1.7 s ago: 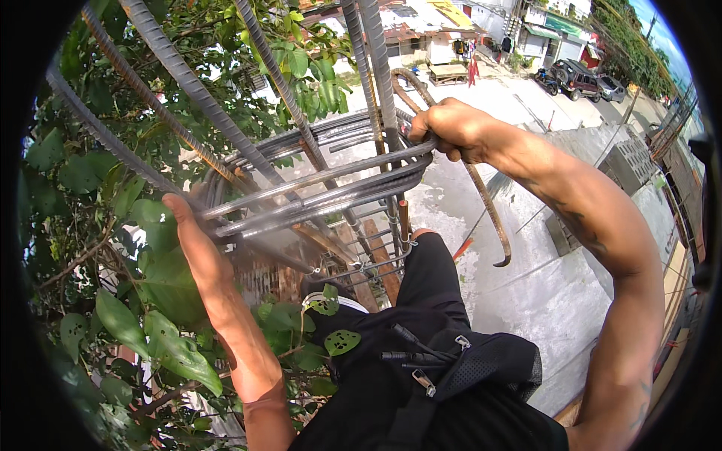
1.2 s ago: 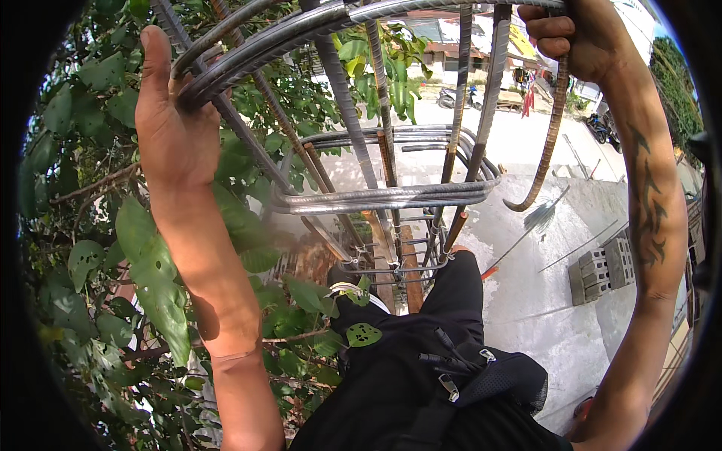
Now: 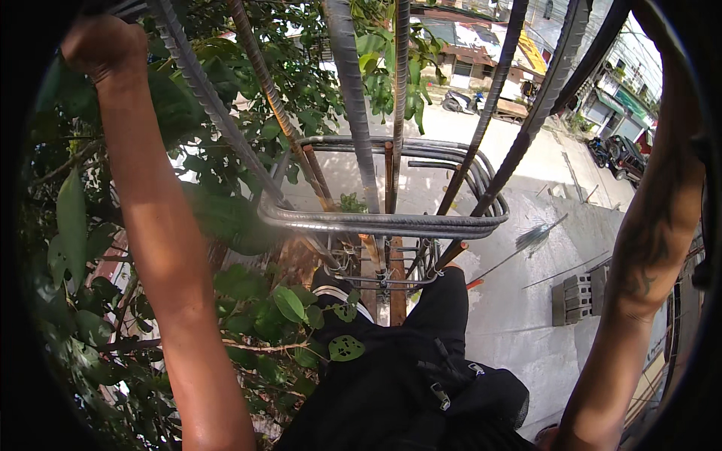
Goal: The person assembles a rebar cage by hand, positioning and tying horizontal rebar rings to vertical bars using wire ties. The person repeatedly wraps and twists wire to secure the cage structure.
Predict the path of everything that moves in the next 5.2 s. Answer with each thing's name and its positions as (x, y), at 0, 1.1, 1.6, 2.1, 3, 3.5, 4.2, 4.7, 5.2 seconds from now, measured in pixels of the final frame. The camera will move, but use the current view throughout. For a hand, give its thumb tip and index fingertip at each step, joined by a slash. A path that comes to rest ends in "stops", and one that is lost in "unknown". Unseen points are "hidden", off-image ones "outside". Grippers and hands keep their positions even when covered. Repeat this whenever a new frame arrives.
rusty rebar tying hook with loop handle: (604, 39) (614, 58) (624, 35) (635, 51) (676, 107) (510, 225) (529, 199) (520, 201) (480, 180)
small bunch of rectangular rebar rings: (126, 9) (238, 4) (215, 24) outside outside outside outside (461, 25) (404, 164)
thick stack of rectangular rebar rings: (384, 188) (395, 188) (385, 189) (385, 188) (614, 205) (390, 191) (390, 179) (404, 179) hidden
right hand: (657, 156)/(635, 141) (661, 212)/(641, 196) (653, 199)/(634, 184) unknown

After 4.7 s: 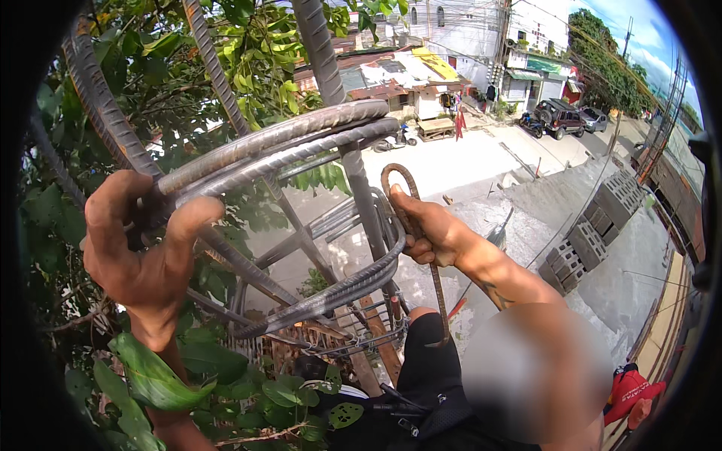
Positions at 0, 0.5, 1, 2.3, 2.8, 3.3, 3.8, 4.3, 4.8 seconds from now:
rusty rebar tying hook with loop handle: (426, 246) (389, 238) (382, 258) (393, 268) (401, 261) (404, 221) (390, 234) (394, 231) (388, 223)
small bunch of rectangular rebar rings: (276, 158) (310, 259) (313, 274) (305, 294) (310, 294) (308, 261) (305, 270) (315, 272) (305, 274)
left hand: (213, 208)/(137, 172) (262, 329)/(216, 296) (287, 341)/(279, 323) (210, 352)/(212, 357) (231, 327)/(217, 311) (188, 277)/(199, 293) (182, 307)/(196, 325) (214, 310)/(220, 329) (268, 304)/(262, 321)
right hand: (395, 187)/(399, 236) (363, 241)/(380, 263) (380, 276)/(394, 282) (376, 273)/(391, 275) (374, 267)/(401, 267) (379, 231)/(404, 226) (371, 235)/(392, 237) (380, 232)/(390, 241) (371, 230)/(395, 230)

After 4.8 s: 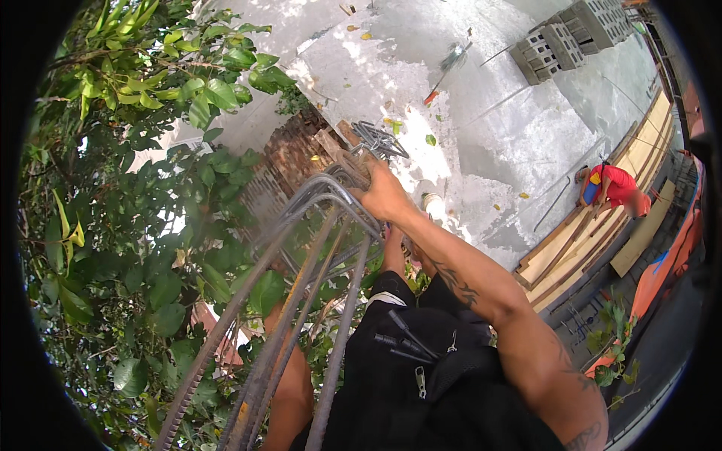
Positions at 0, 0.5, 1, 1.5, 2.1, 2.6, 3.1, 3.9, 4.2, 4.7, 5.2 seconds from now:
rusty rebar tying hook with loop handle: (358, 171) (358, 171) (343, 201) (290, 263) (326, 317) outside outside hidden hidden hidden hidden
small bunch of rectangular rebar rings: (318, 223) (315, 221) (285, 278) (246, 366) (233, 445) outside outside outside outside hidden hidden
left hand: (306, 244)/(306, 249) (277, 256)/(285, 260) (200, 334)/(214, 324) (172, 435)/(169, 415) outside outside outside outside outside outside unknown
right hand: (349, 192)/(364, 167) (356, 190)/(374, 174) (338, 223)/(328, 208) (310, 284)/(281, 265) (290, 331)/(265, 304) outside outside unknown

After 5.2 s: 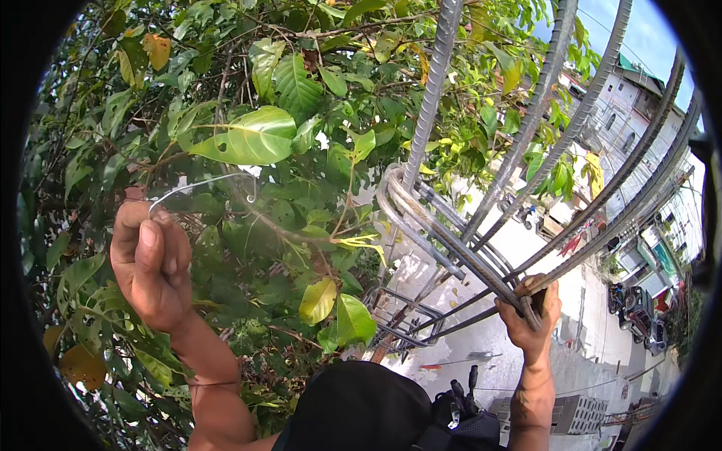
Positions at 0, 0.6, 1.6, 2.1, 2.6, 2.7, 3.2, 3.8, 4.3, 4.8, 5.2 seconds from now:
rusty rebar tying hook with loop handle: (535, 309) (517, 309) (499, 337) (488, 363) (512, 373) (522, 366) (567, 356) (586, 302) (585, 329) (579, 355) (615, 325)
small bunch of rectangular rebar rings: (457, 242) (453, 242) (482, 275) (482, 275) (474, 270) (475, 270) (487, 273) (478, 273) (482, 273) (475, 272) (473, 271)
thin steel tie wire: (203, 182) (477, 290) (498, 335) (487, 346) (459, 379) (521, 352) (538, 331) (569, 285) (579, 282) (586, 304) (587, 295)
left hand: (152, 224)/(168, 217) (483, 294)/(486, 277) (482, 281)/(492, 286) (481, 281)/(494, 284) (488, 284)/(490, 288) (490, 285)/(491, 283) (500, 296)/(511, 270) (524, 319)/(530, 279) (532, 321)/(535, 283) (535, 322)/(532, 297) (533, 317)/(530, 297)
right hand: (501, 300)/(527, 286) (495, 303)/(521, 282) (479, 349)/(480, 327) (467, 376)/(469, 349) (489, 378)/(498, 363) (500, 368)/(511, 355) (558, 345)/(573, 332) (571, 300)/(592, 285) (579, 318)/(596, 305) (571, 338)/(595, 319) (604, 298)/(622, 287)

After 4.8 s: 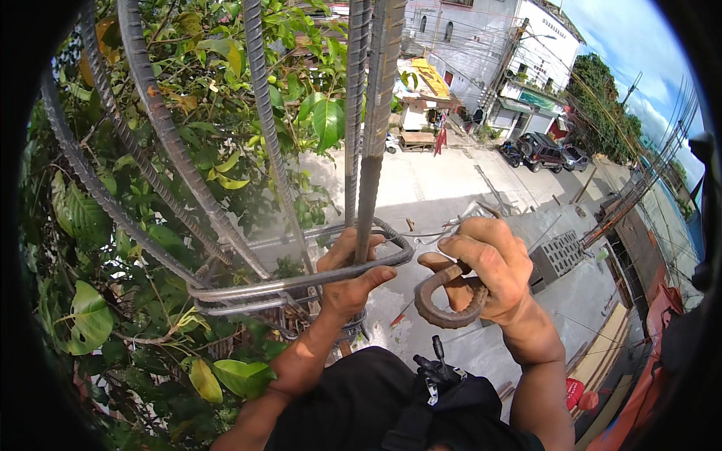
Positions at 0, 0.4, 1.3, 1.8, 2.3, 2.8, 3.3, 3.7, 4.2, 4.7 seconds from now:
rusty rebar tying hook with loop handle: (458, 288) (490, 222) (447, 230) (462, 219) (442, 179) (459, 204) (372, 222) (443, 199) (456, 267) (433, 204)
thin steel tie wire: (423, 235) (429, 215) (387, 232) (384, 226) (381, 216) (376, 210) (341, 185) (354, 216) (352, 209) (356, 223)
left hand: (396, 270)/(379, 247) (392, 267)/(376, 249) (387, 276)/(372, 242) (385, 276)/(368, 239) (366, 278)/(347, 239) (363, 262)/(357, 236) (372, 270)/(363, 231) (363, 270)/(369, 239) (349, 253)/(369, 242) (347, 258)/(369, 239)
right hand: (437, 272)/(445, 244) (452, 206)/(471, 178) (408, 244)/(406, 218) (408, 220)/(420, 213) (382, 180)/(395, 164) (375, 224)/(386, 205) (367, 217)/(346, 196) (381, 216)/(394, 166) (412, 292)/(399, 241) (391, 230)/(375, 202)

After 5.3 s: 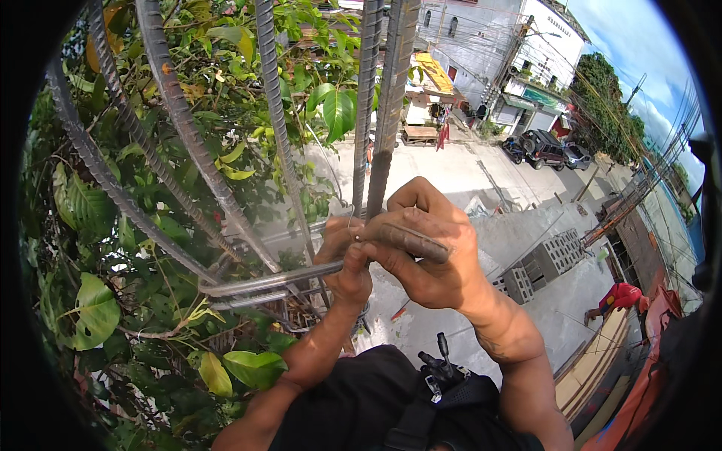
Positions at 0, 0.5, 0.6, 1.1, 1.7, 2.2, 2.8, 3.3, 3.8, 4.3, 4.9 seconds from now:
rusty rebar tying hook with loop handle: (408, 241) (404, 197) (400, 200) (414, 181) (438, 221) (434, 192) (409, 229) (420, 188) (397, 199) (367, 186) (366, 197)
small bunch of rectangular rebar rings: (300, 266) (290, 261) (291, 261) (298, 258) (300, 254) (310, 253) (303, 261) (311, 257) (330, 254) (315, 270) (305, 268)
thin steel tie wire: (359, 237) (346, 240) (347, 237) (344, 228) (353, 228) (350, 228) (360, 239) (359, 230) (353, 232) (325, 244) (314, 239)
left hand: (354, 253)/(364, 231) (357, 275)/(354, 263) (356, 270)/(356, 256) (349, 263)/(356, 247) (354, 263)/(361, 251) (350, 262)/(360, 255) (347, 258)/(355, 248) (349, 264)/(355, 257) (331, 266)/(337, 258) (320, 256)/(321, 246) (309, 258)/(319, 238)
right hand: (366, 251)/(365, 231) (368, 208)/(384, 170) (365, 208)/(369, 161) (378, 215)/(390, 182) (393, 237)/(398, 203) (399, 217)/(401, 202) (381, 236)/(383, 218) (399, 229)/(372, 199) (389, 235)/(345, 222) (352, 238)/(351, 197) (356, 238)/(340, 188)

